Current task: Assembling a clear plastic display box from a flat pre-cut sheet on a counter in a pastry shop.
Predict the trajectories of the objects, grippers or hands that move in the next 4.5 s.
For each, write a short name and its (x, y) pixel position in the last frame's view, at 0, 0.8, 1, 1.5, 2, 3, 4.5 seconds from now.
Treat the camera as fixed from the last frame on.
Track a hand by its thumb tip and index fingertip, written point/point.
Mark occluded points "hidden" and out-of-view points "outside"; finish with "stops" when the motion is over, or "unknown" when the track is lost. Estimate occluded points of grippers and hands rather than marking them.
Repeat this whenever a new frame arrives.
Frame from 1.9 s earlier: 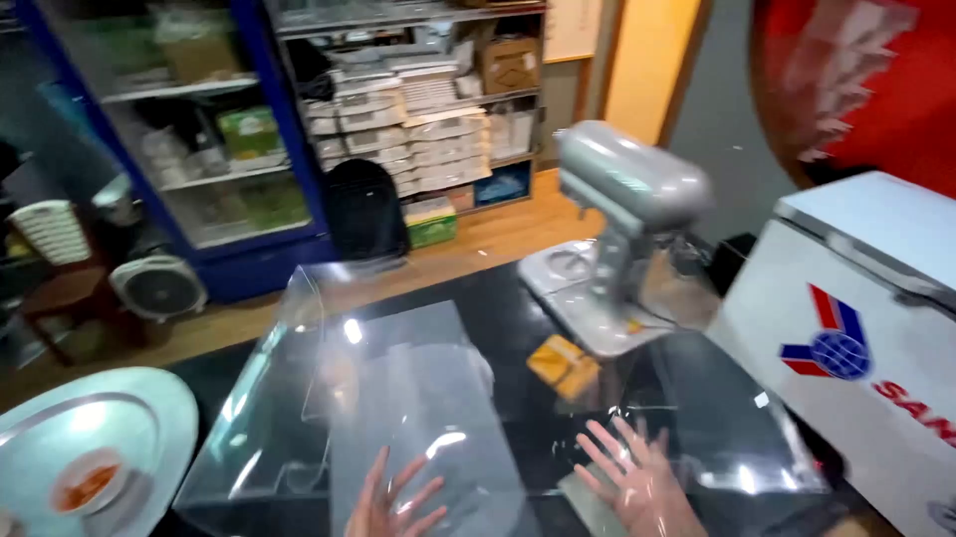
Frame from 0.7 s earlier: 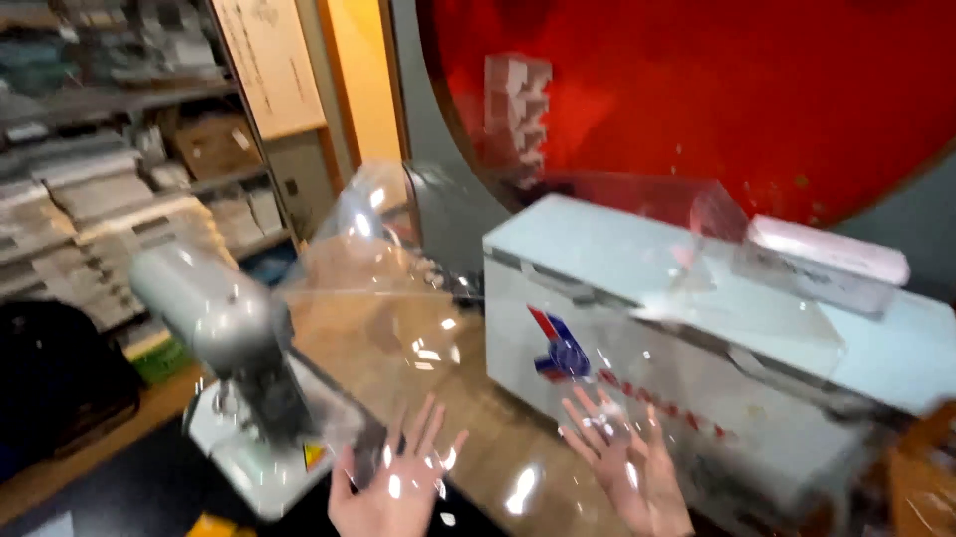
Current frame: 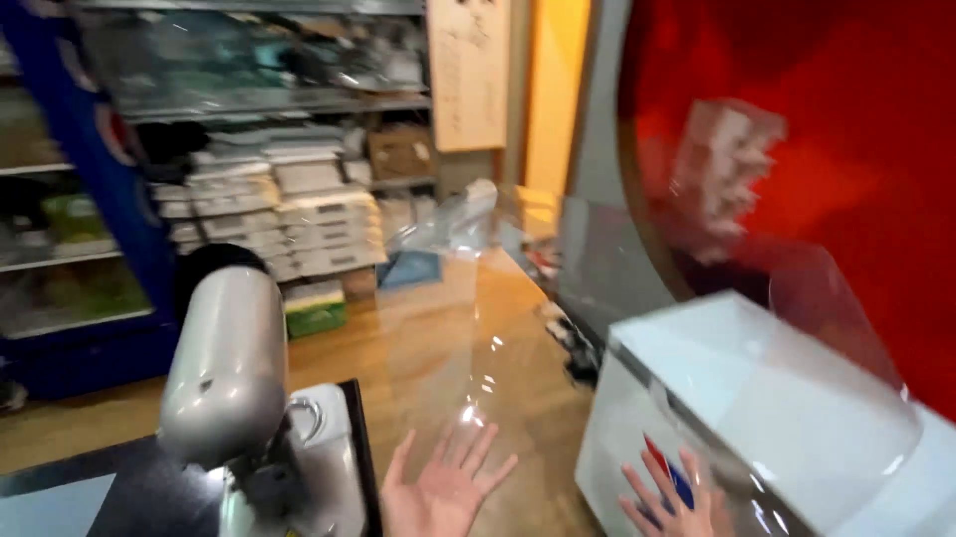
assembled clear plastic box: (627, 358) (511, 201) (486, 163) (399, 111) (343, 84) (298, 58) (240, 69)
left hand: (415, 434)/(450, 422) (390, 228)/(418, 241) (374, 192)/(403, 200) (312, 124)/(340, 133) (303, 110)/(311, 107) (291, 87)/(285, 92) (255, 94)/(258, 104)
right hand: (719, 491)/(683, 448) (552, 269)/(529, 270) (522, 217)/(503, 212) (426, 119)/(414, 115) (375, 111)/(366, 100) (324, 93)/(329, 79) (273, 79)/(294, 84)

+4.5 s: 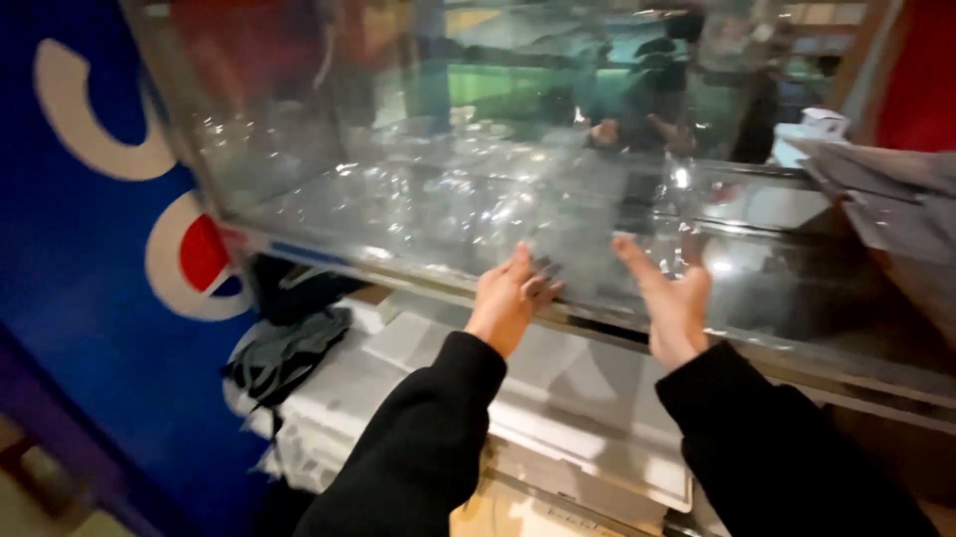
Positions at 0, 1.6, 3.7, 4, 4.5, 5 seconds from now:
assembled clear plastic box: (508, 157) (482, 176) hidden hidden hidden hidden
left hand: (524, 244)/(532, 255) (285, 478)/(301, 452) unknown
right hand: (601, 227)/(680, 231) (629, 231)/(685, 220) outside unknown

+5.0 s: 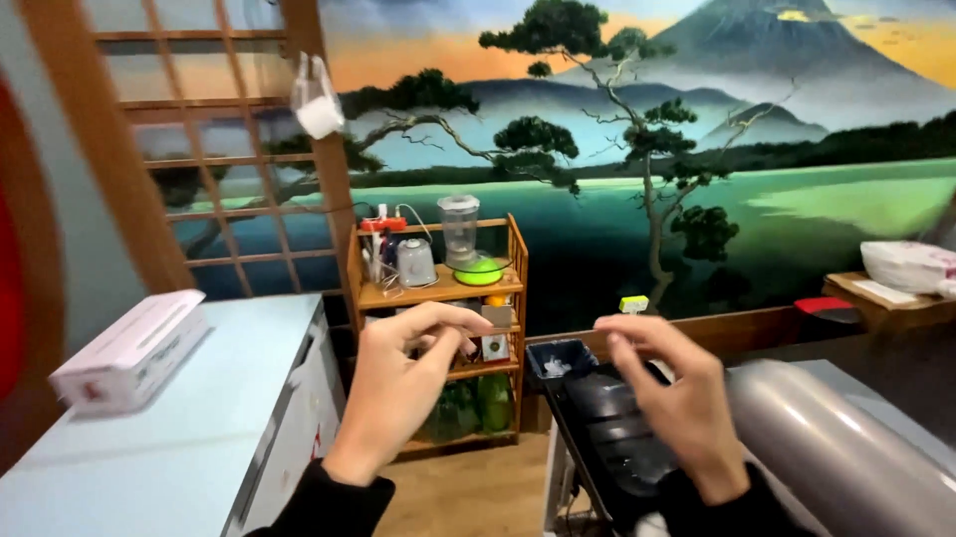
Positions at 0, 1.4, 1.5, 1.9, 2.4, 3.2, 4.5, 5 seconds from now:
left hand: (457, 329)/(492, 332) (633, 178)/(641, 179) (648, 180)/(655, 182) (713, 200)/(720, 201) (853, 269)/(861, 271) (803, 432)/(865, 459) (826, 420)/(910, 456) (850, 444)/(899, 468)
right hand: (614, 346)/(596, 328) (700, 218)/(696, 223) (710, 223)/(707, 229) (797, 263)/(792, 270) (881, 363)/(885, 370) (793, 430)/(813, 450) (814, 412)/(808, 430) (837, 392)/(825, 403)

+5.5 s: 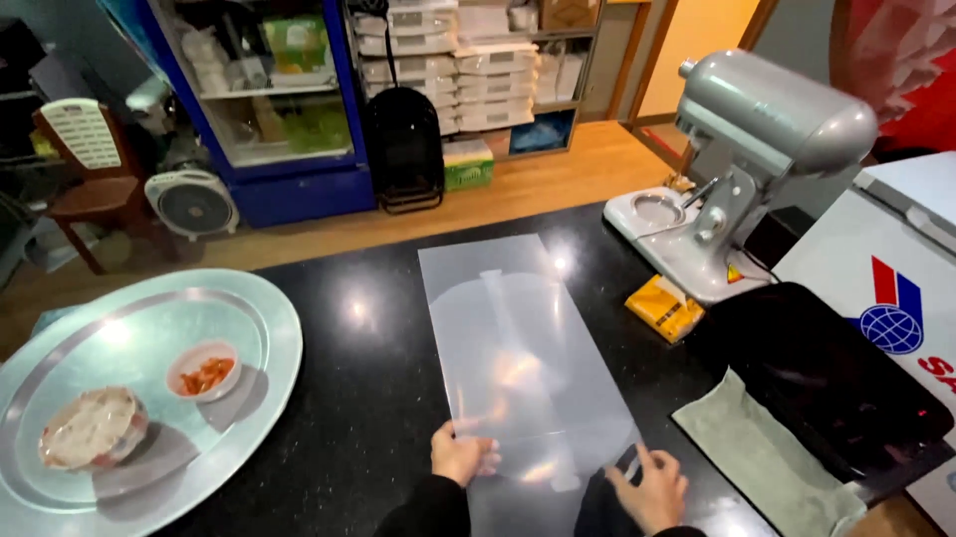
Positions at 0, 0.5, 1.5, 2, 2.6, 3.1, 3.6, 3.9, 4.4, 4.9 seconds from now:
flat pre-cut clear plastic sheet: (515, 365) (460, 336) (530, 393) (533, 391) (538, 395) (524, 402) (520, 397) stops
left hand: (491, 443)/(473, 427) (505, 410)/(512, 407) (547, 513)/(505, 444) (550, 526)/(511, 449) (518, 505)/(493, 424) (383, 494)/(365, 450) outside outside/(432, 525) (425, 529)/(432, 532) (420, 501)/(420, 496)
right hand: (612, 469)/(636, 450) (568, 418)/(531, 423) (632, 444)/(643, 414) (568, 445)/(589, 441) (534, 467)/(518, 429) outside/(432, 509) outside/(454, 519) outside/(452, 529) (469, 510)/(465, 522) (466, 510)/(465, 484)

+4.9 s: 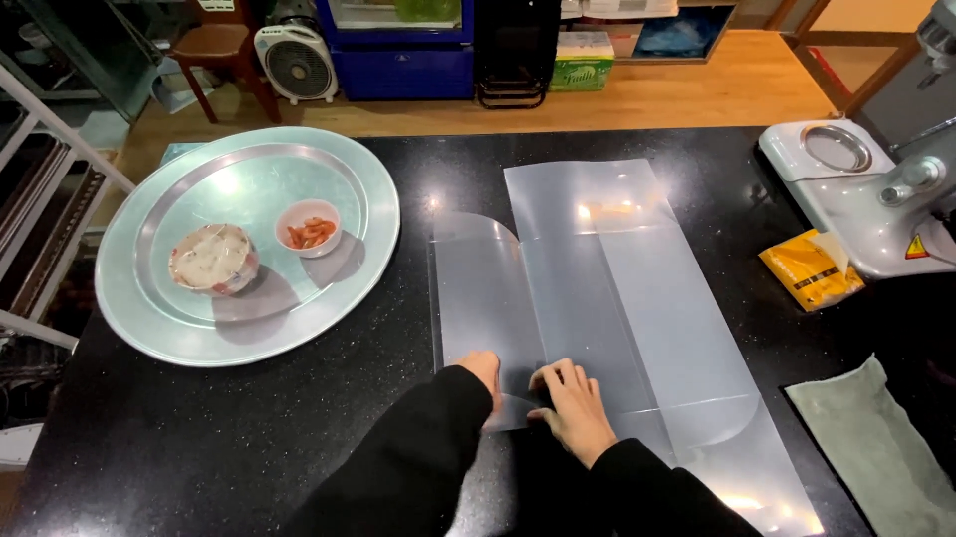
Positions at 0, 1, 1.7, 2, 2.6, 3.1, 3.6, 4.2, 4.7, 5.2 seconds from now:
flat pre-cut clear plastic sheet: (615, 321) (618, 301) (610, 298) (613, 304) (614, 307) (613, 305) (604, 291) (604, 308) (606, 326) (604, 316)
left hand: (487, 395)/(487, 390) (492, 359)/(461, 321) (478, 324)/(479, 306) (482, 290)/(472, 237) (493, 271)/(498, 261) (498, 304)/(501, 262) (495, 285)/(468, 248) (499, 286)/(483, 267) (585, 420)/(584, 417) (490, 407)/(515, 365)
right hand: (529, 414)/(533, 391) (528, 400)/(538, 372) (489, 372)/(501, 343) (479, 384)/(486, 350) (479, 379)/(483, 347) (478, 384)/(478, 345) (473, 381)/(471, 356) (600, 358)/(614, 317) (634, 372)/(663, 340) (610, 399)/(641, 361)

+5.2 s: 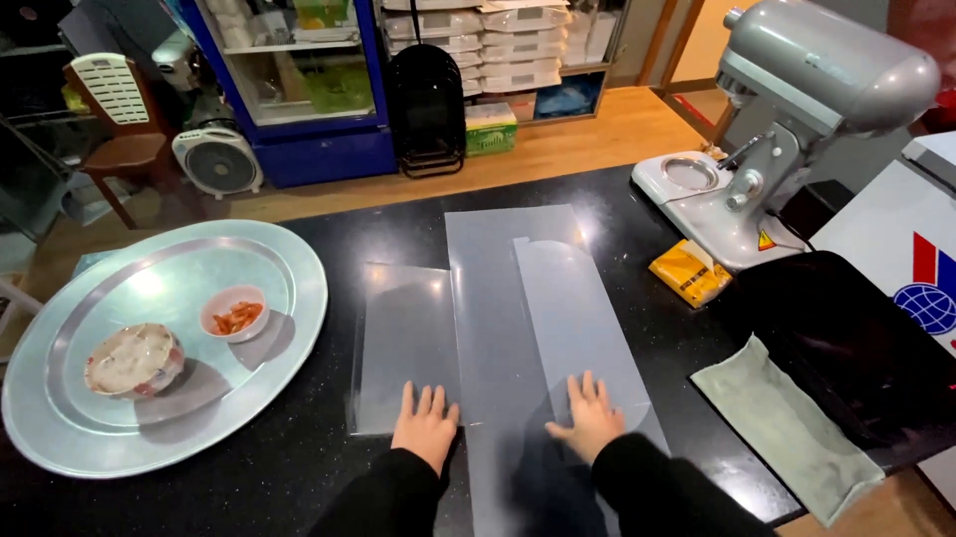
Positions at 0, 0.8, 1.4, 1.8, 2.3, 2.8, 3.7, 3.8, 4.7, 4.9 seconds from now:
left hand: (440, 453)/(458, 406) (476, 471)/(488, 426) (481, 449)/(478, 462) (455, 464)/(481, 446) (482, 502)/(500, 462) outside/(580, 527) (531, 499)/(541, 494) (544, 468)/(558, 459) (535, 374)/(538, 370) (528, 374)/(535, 366)
right hand: (550, 420)/(573, 379) (563, 426)/(553, 377) (585, 476)/(595, 406) (620, 419)/(584, 396) (706, 402)/(693, 402) (708, 424)/(693, 424) (708, 442)/(694, 443) (708, 449)/(693, 454) (582, 413)/(573, 428) (563, 405)/(560, 375)

